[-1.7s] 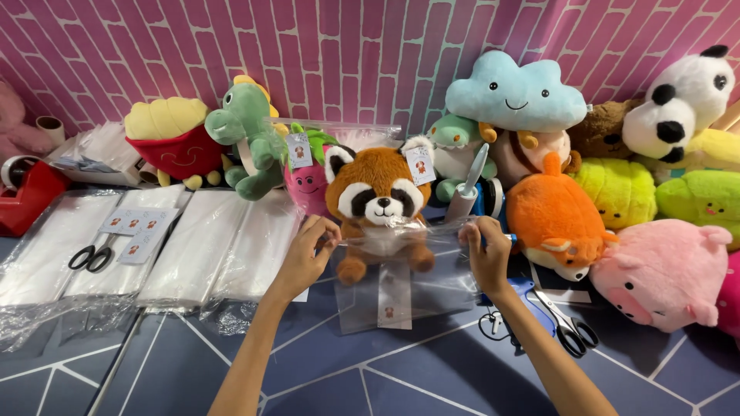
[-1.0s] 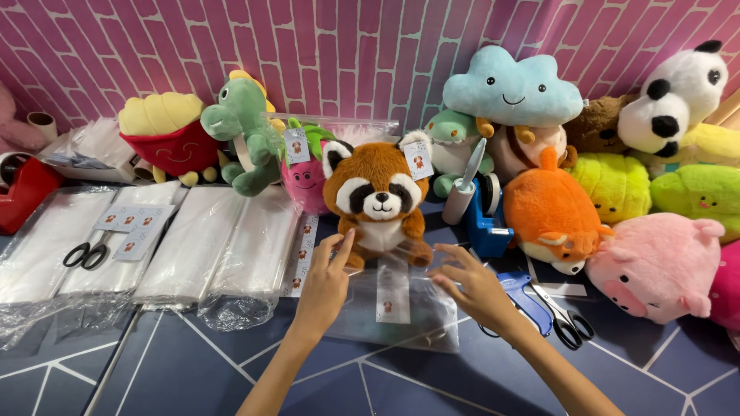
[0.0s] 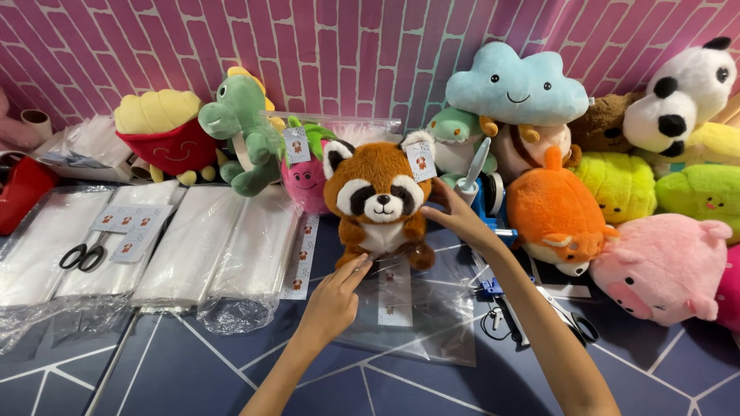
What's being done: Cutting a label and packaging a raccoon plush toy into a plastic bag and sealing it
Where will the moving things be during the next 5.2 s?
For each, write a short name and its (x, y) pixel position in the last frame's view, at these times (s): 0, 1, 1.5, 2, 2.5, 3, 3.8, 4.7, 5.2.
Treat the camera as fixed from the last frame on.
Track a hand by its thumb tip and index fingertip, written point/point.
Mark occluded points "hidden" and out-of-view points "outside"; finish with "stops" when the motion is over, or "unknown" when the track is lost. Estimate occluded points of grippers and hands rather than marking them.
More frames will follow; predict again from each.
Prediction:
brown raccoon plush toy: (380, 202) (431, 169) (433, 175) (427, 206) (406, 214) (404, 214) (377, 205) (384, 218) (393, 231)
clear plastic bag: (407, 312) (409, 318) (415, 303) (411, 303) (404, 315) (398, 315) (395, 308) (391, 310) (401, 300)
left hand: (344, 295)/(373, 262) (348, 297)/(370, 267) (361, 276)/(382, 249) (359, 257)/(370, 247) (389, 277)/(369, 229) (390, 262)/(361, 212) (375, 250)/(359, 209) (383, 257)/(364, 216) (361, 239)/(353, 243)
right hand: (421, 210)/(431, 176) (461, 189)/(474, 159) (484, 193)/(467, 177) (463, 230)/(464, 198) (440, 219)/(448, 181) (436, 207)/(438, 191) (439, 235)/(436, 242) (442, 218)/(444, 220) (442, 224)/(438, 233)

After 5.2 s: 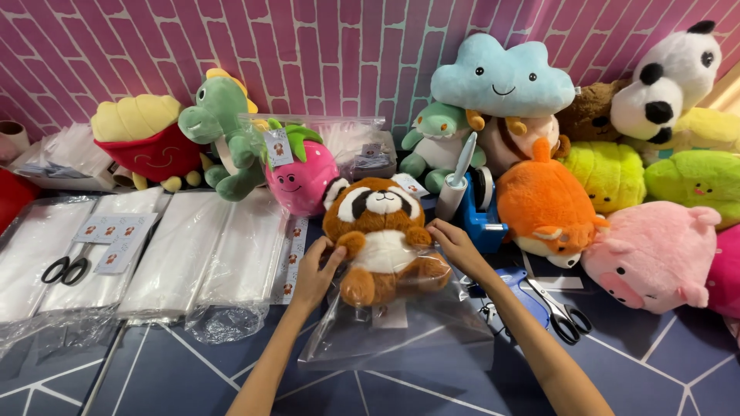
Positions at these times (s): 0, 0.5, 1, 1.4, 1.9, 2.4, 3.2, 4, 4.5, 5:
brown raccoon plush toy: (379, 239) (378, 240) (381, 244) (380, 241) (379, 245) (377, 250) (371, 253) (381, 255) (374, 256) (379, 267)
clear plastic bag: (391, 309) (392, 307) (395, 300) (390, 293) (387, 288) (389, 299) (382, 284) (387, 292) (377, 287) (381, 298)
left hand: (347, 249)/(339, 252) (346, 265)/(337, 261) (334, 237)/(336, 240) (337, 237)/(335, 240) (328, 222)/(330, 229) (336, 242)/(329, 242) (328, 221)/(327, 223) (333, 231)/(333, 238) (320, 227)/(323, 229) (324, 230)/(326, 219)
right hand: (430, 229)/(425, 238) (434, 242)/(435, 242) (424, 217)/(425, 218) (420, 224)/(419, 225) (421, 214)/(421, 217) (415, 215)/(414, 217) (406, 198)/(410, 206) (418, 218)/(421, 232) (417, 212)/(415, 221) (418, 211)/(409, 216)

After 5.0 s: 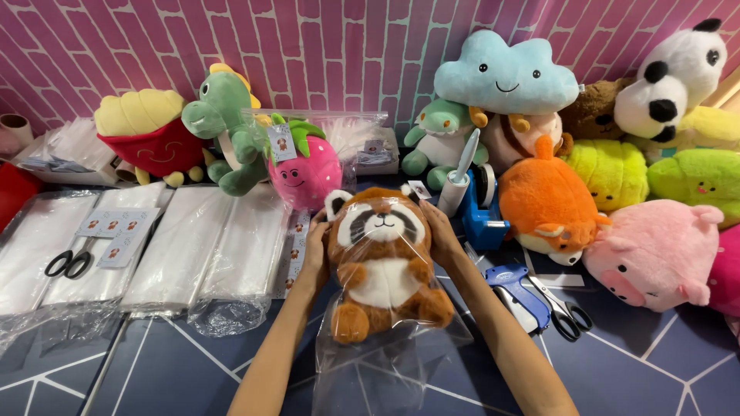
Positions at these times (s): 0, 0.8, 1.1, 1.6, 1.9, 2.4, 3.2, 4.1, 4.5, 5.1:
brown raccoon plush toy: (383, 259) (391, 263) (382, 253) (382, 247) (380, 253) (393, 238) (385, 233) stops
clear plastic bag: (385, 289) (388, 279) (381, 264) (382, 254) (380, 260) (393, 240) (385, 227) stops
left hand: (329, 221)/(331, 210) (333, 179)/(331, 211) (300, 167)/(314, 199) (303, 153)/(321, 189) (282, 186)/(305, 174) (365, 216)/(362, 212) (351, 213)/(339, 165) (307, 146)/(311, 150) (318, 166)/(305, 174) (313, 158)/(312, 155)
right hand: (423, 203)/(413, 208) (433, 171)/(426, 187) (437, 152)/(426, 170) (461, 201)/(423, 190) (429, 233)/(421, 218) (430, 200)/(432, 194) (455, 206)/(447, 154) (472, 163)/(475, 157) (486, 160)/(486, 160) (483, 158)/(488, 168)

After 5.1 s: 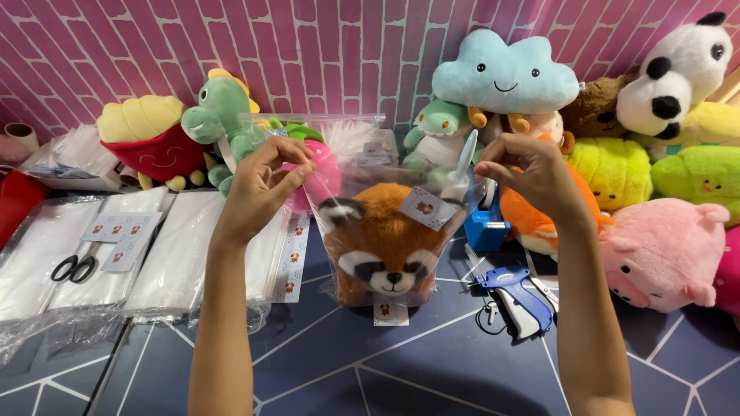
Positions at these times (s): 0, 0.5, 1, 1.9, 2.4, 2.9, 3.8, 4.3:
brown raccoon plush toy: (383, 244) (385, 241) (380, 232) (381, 235) (380, 239) (375, 239) (378, 225) (394, 222)
clear plastic bag: (386, 233) (388, 231) (382, 220) (381, 225) (382, 232) (375, 229) (379, 218) (397, 214)
left hand: (309, 166)/(308, 164) (296, 160)/(296, 166) (307, 147)/(305, 160) (301, 153)/(293, 149) (304, 189)/(318, 146) (319, 171)/(330, 172) (302, 156)/(319, 168) (378, 186)/(378, 189)
right hand: (480, 165)/(485, 175) (474, 151)/(478, 160) (463, 167)/(476, 171) (446, 164)/(445, 164) (451, 167)/(444, 165) (484, 181)/(449, 139) (470, 155)/(454, 170) (483, 161)/(461, 169)

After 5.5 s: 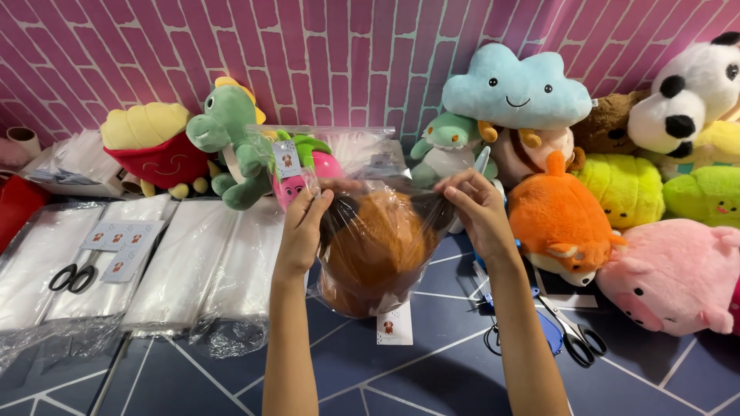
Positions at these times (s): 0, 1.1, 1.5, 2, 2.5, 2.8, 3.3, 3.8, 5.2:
left hand: (331, 188)/(350, 182) (301, 185)/(313, 176) (301, 189)/(313, 184) (299, 186)/(313, 188) (300, 190)/(307, 185) (302, 193)/(311, 195) (295, 200)/(310, 206) (303, 196)/(300, 192) (297, 199)/(303, 206)
right hand: (448, 189)/(448, 187) (479, 178)/(475, 177) (477, 189)/(478, 189) (468, 189)/(470, 190) (474, 189)/(475, 183) (483, 198)/(486, 203) (492, 198)/(478, 201) (485, 186)/(482, 183) (480, 189)/(469, 194)

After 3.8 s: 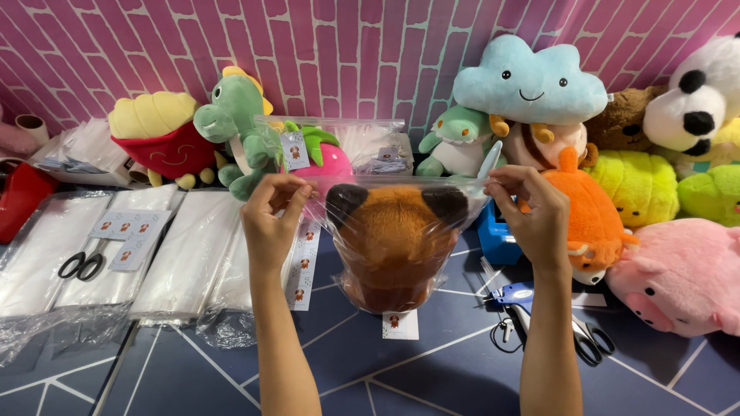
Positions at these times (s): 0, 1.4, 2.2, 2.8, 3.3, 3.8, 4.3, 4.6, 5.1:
left hand: (309, 187)/(306, 183) (303, 191)/(309, 197) (322, 187)/(304, 182) (318, 187)/(317, 188) (313, 192)/(316, 197) (313, 200)/(322, 206) (316, 211)/(320, 217) (315, 207)/(321, 214) (315, 215)/(331, 214)
right hand: (493, 181)/(491, 177) (488, 183)/(477, 188) (483, 178)/(483, 169) (487, 180)/(487, 186) (494, 187)/(492, 189) (507, 199)/(485, 192) (493, 200)/(488, 209) (495, 200)/(487, 203) (493, 198)/(490, 209)

